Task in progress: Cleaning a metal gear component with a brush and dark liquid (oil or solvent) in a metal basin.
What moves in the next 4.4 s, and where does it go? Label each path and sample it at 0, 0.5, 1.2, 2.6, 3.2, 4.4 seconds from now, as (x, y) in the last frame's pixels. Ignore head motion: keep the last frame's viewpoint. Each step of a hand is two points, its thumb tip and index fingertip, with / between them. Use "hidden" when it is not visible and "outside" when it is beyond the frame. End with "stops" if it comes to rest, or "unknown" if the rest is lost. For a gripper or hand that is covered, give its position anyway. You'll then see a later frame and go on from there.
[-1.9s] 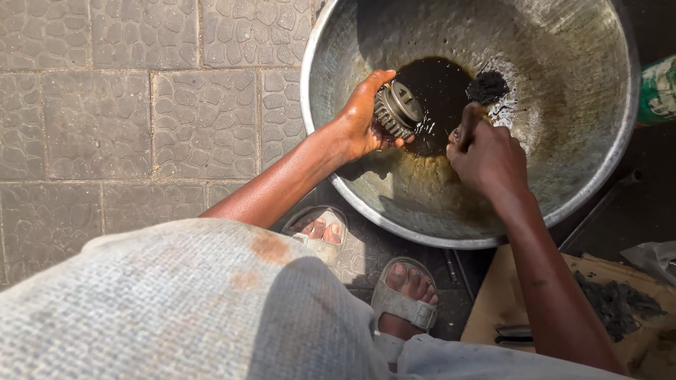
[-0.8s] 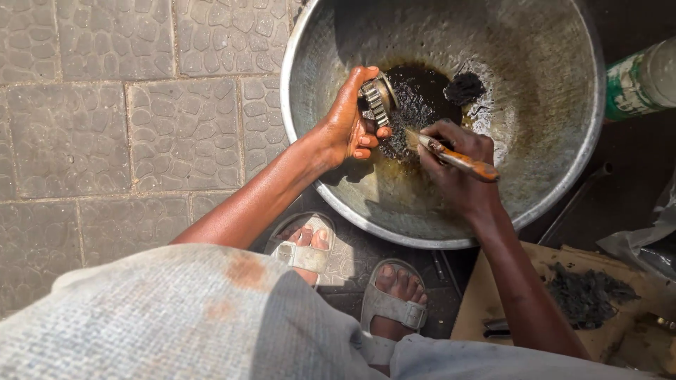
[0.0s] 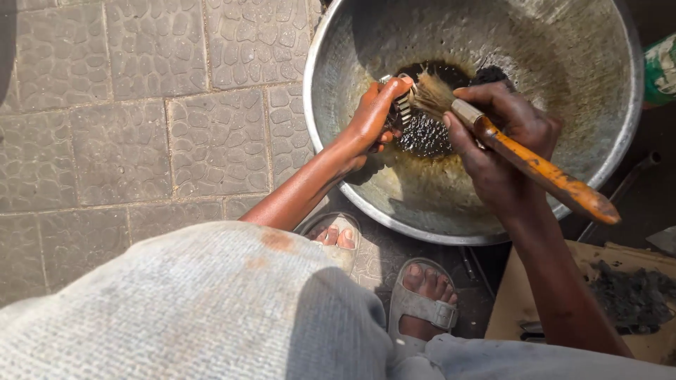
metal gear: (401, 103) (375, 103) (378, 102) (404, 132) (405, 144) (367, 110)
paintbrush with orange wooden handle: (493, 135) (462, 147) (470, 123) (514, 106) (469, 95) (491, 115)
left hand: (396, 81)/(399, 105) (367, 71)/(382, 115) (361, 73)/(406, 109) (396, 159)/(418, 111) (393, 168)/(420, 118) (369, 71)/(382, 81)
right hand: (443, 119)/(451, 109) (433, 133)/(434, 119) (452, 128)/(452, 112) (468, 108)/(472, 96) (445, 109)/(444, 92) (427, 127)/(426, 109)

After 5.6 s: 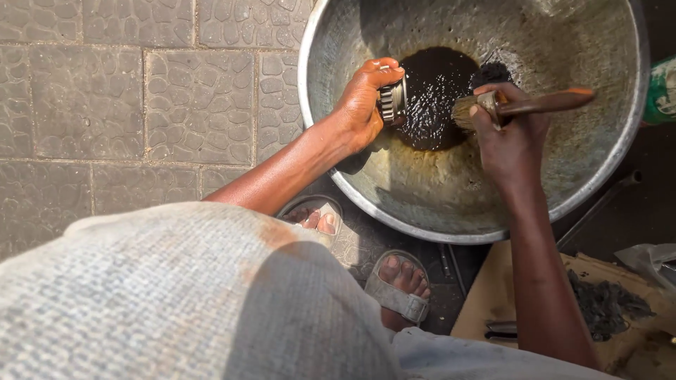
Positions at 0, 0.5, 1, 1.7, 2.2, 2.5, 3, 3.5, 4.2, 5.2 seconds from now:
metal gear: (392, 100) (398, 113) (410, 113) (393, 140) (410, 126) (417, 128) (418, 135) (424, 131) (427, 134) (423, 151)
paintbrush with orange wooden handle: (507, 108) (474, 128) (516, 136) (467, 172) (488, 171) (499, 176) (556, 165) (531, 166) (501, 192) (520, 175)
left hand: (400, 67)/(398, 61) (406, 75)/(399, 78) (429, 88)/(409, 84) (420, 94)/(404, 113) (428, 96)/(416, 105) (430, 101)/(419, 105) (428, 156)/(429, 128) (427, 158)/(441, 112) (428, 166)/(458, 104) (422, 172)/(467, 115)
right hand: (472, 112)/(472, 99) (434, 112)/(439, 97) (464, 116)/(467, 100) (433, 150)/(436, 134) (453, 153)/(455, 140) (464, 150)/(469, 134) (487, 149)/(495, 129) (479, 152)/(479, 132) (473, 163)/(472, 148) (480, 170)/(470, 153)

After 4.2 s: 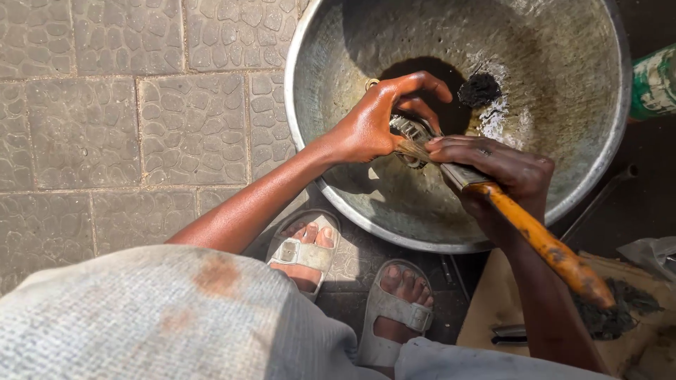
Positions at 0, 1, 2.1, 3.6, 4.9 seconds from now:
metal gear: (412, 135) (411, 152) (407, 161) (405, 152) (416, 122)
paintbrush with orange wooden handle: (486, 191) (508, 173) (492, 157) (505, 136) (462, 176)
left hand: (415, 167)/(441, 104) (411, 174)/(453, 114) (404, 169)/(460, 100) (400, 161)/(411, 137) (406, 138)/(438, 79)
right hand: (457, 163)/(455, 147) (468, 169)/(456, 152) (465, 156)/(459, 133) (462, 141)/(462, 128) (439, 156)/(440, 139)

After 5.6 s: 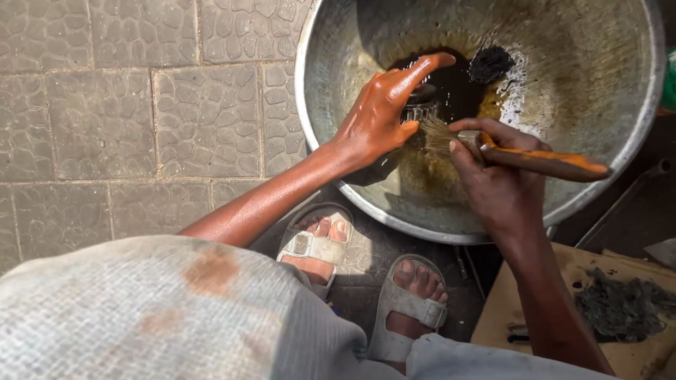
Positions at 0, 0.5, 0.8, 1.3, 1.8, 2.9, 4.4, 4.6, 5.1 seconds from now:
metal gear: (421, 104) (425, 99) (423, 101) (415, 94) (453, 101) (407, 100) (403, 97) (403, 90) (413, 87)
paintbrush with orange wooden handle: (491, 151) (480, 156) (471, 158) (506, 147) (526, 130) (503, 134) (488, 126) (475, 125) (504, 104)
left hand: (411, 112)/(440, 42) (424, 110)/(444, 35) (419, 113)/(444, 55) (406, 117)/(434, 63) (425, 136)/(463, 75) (408, 130)/(427, 68) (412, 122)/(417, 59) (413, 124)/(416, 61) (409, 116)/(418, 61)
right hand: (455, 135)/(454, 118) (452, 142)/(450, 126) (454, 136)/(456, 121) (459, 127)/(464, 109) (479, 118)/(480, 108) (457, 125)/(460, 110) (456, 100)/(460, 87) (445, 113)/(445, 99) (463, 116)/(461, 103)

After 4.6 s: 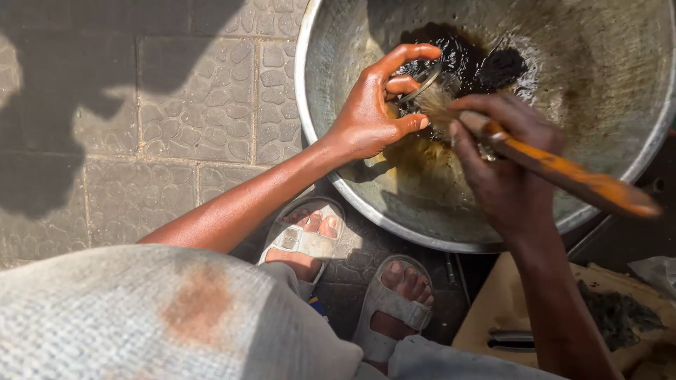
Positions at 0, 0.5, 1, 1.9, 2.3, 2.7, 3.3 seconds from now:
metal gear: (420, 90) (430, 87) (438, 84) (404, 98) (415, 88) (402, 76) (412, 74)
paintbrush with orange wooden handle: (499, 138) (525, 116) (593, 103) (529, 140) (456, 117) (547, 118) (466, 154)
left hand: (426, 127)/(438, 59) (422, 118)/(440, 59) (433, 123)/(445, 63) (413, 45)/(429, 71) (429, 66)/(435, 67) (414, 35)/(418, 54) (394, 34)/(449, 62)
right hand: (468, 121)/(470, 107) (480, 124)/(480, 109) (507, 98)/(508, 80) (475, 123)/(477, 106) (450, 123)/(449, 104) (479, 119)/(476, 95) (430, 136)/(430, 110)

